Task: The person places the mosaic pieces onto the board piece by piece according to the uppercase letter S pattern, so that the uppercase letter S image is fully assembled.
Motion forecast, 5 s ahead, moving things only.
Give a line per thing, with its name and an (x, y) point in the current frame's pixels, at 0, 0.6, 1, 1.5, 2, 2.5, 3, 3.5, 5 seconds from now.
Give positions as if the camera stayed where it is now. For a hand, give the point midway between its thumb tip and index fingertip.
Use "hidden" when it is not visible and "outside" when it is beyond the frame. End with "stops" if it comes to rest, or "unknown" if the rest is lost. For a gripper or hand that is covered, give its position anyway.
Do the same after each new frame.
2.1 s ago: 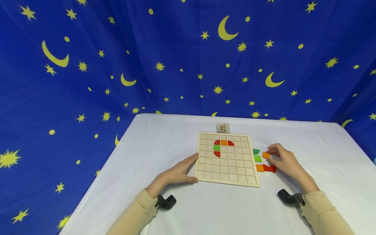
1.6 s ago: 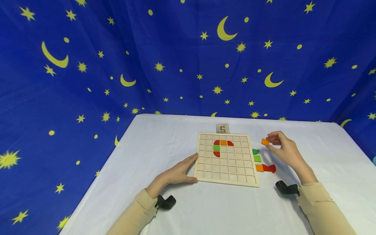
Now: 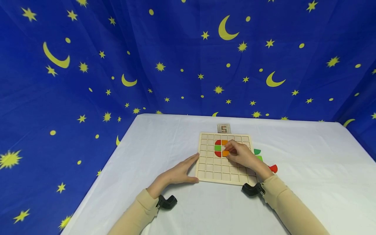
teal quarter-circle tile: (257, 151) (257, 151) (257, 151) (257, 151) (257, 151) (257, 151) (257, 152) (257, 151) (268, 144)
right hand: (225, 153) (224, 152) (238, 133) (273, 136) (277, 146) (263, 146) (256, 150) (256, 149) (267, 143)

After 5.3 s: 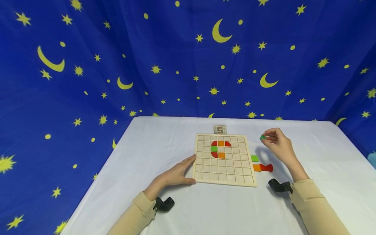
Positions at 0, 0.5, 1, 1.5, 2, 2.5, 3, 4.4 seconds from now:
teal quarter-circle tile: (263, 138) (238, 145) (229, 151) (228, 155) stops
right hand: (262, 137) (237, 145) (227, 151) (226, 155) (226, 155) (228, 150) (245, 140) (255, 158)

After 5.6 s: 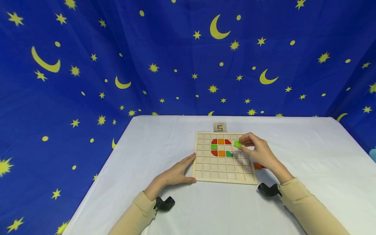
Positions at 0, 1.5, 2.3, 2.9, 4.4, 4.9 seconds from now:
light green square tile: (238, 144) (230, 160) stops
red quarter-circle tile: (271, 165) (271, 165) (271, 165) (271, 166) (245, 148) (232, 159)
right hand: (238, 145) (229, 160) (256, 145) (269, 160) (241, 147) (227, 160)

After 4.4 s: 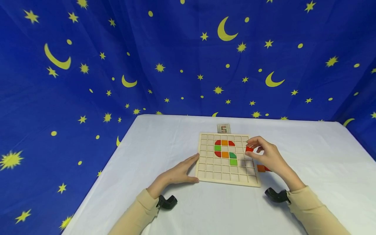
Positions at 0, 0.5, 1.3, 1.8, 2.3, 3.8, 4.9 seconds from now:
red quarter-circle tile: (249, 149) (236, 161) (234, 168) stops
orange square tile: (261, 168) (261, 168) (261, 168) (261, 168) (261, 168) (258, 152) (226, 168)
right hand: (246, 149) (231, 161) (229, 168) (232, 160) (258, 156) (256, 152) (222, 166)

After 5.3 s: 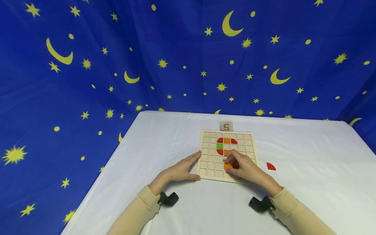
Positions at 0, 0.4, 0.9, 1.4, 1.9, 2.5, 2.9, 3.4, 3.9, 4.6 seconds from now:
red quarter-circle tile: (271, 166) (271, 166) (271, 166) (271, 164) (269, 162) (270, 162) (269, 161) (273, 149) (239, 149) (221, 164)
right hand: (224, 164) (236, 151) (268, 155) (268, 162) (269, 159) (267, 160) (268, 159) (273, 149) (241, 149) (220, 162)

